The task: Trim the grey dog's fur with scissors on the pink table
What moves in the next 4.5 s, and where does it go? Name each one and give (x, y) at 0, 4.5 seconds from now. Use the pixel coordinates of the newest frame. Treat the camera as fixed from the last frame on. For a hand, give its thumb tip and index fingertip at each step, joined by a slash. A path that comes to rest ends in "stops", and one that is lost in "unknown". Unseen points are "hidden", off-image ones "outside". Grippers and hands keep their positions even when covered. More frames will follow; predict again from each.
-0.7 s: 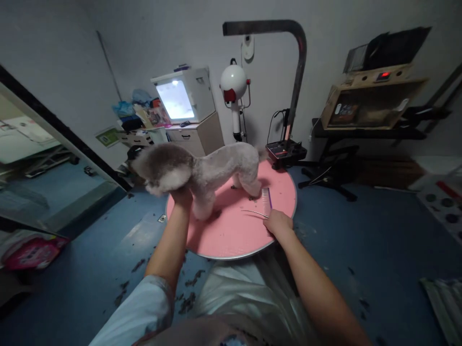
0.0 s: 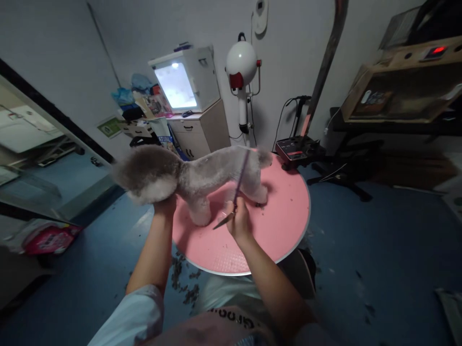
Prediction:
curved metal scissors: (226, 219) (284, 242)
purple grooming comb: (240, 179) (285, 223)
right hand: (232, 202)/(231, 205) (300, 230)/(292, 232)

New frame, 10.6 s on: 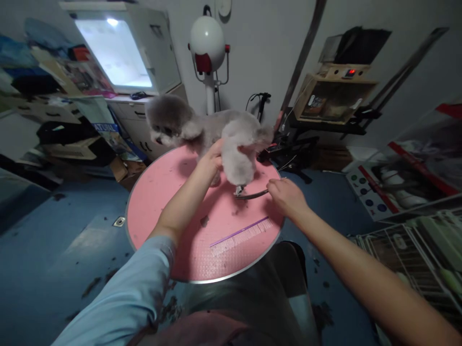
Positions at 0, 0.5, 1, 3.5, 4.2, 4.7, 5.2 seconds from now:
grey dog: (220, 135) (220, 133) (219, 132) hidden hidden (211, 141) (217, 120)
curved metal scissors: (260, 193) (237, 189) (242, 182) (299, 238) (300, 202) (307, 190) (323, 201)
left hand: (236, 142)/(237, 140) (230, 138)/(233, 139) (227, 136)/(233, 139) unknown
right hand: (271, 190)/(266, 191) (232, 194)/(231, 185) (241, 185)/(236, 180) (298, 216)/(300, 222) (304, 193)/(298, 196) (318, 178)/(316, 182) (330, 180)/(323, 186)

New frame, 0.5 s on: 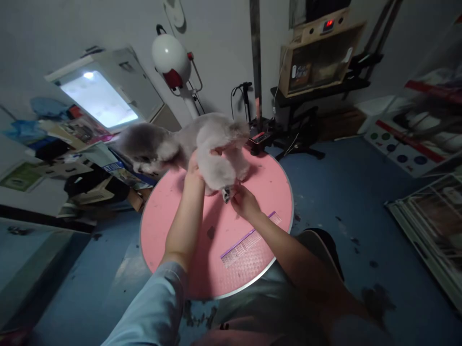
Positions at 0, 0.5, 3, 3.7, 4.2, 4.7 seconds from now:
grey dog: (199, 142) (198, 142) hidden hidden (185, 155) (187, 131)
curved metal scissors: (237, 190) (239, 182) (315, 227) (304, 187) (304, 173) (322, 182)
right hand: (233, 197)/(230, 188) (240, 186)/(233, 182) (308, 202)/(313, 208) (306, 176)/(302, 180) (312, 157)/(313, 162) (323, 156)/(319, 164)

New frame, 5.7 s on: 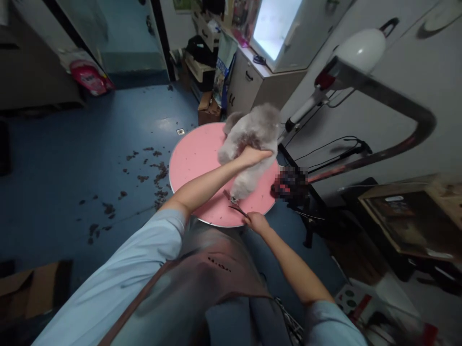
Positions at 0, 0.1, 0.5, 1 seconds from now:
curved metal scissors: (239, 210) (246, 215) (260, 239) (258, 220)
right hand: (244, 219)/(247, 221) (250, 224)/(253, 228) (281, 262)/(257, 253) (282, 232)/(254, 229)

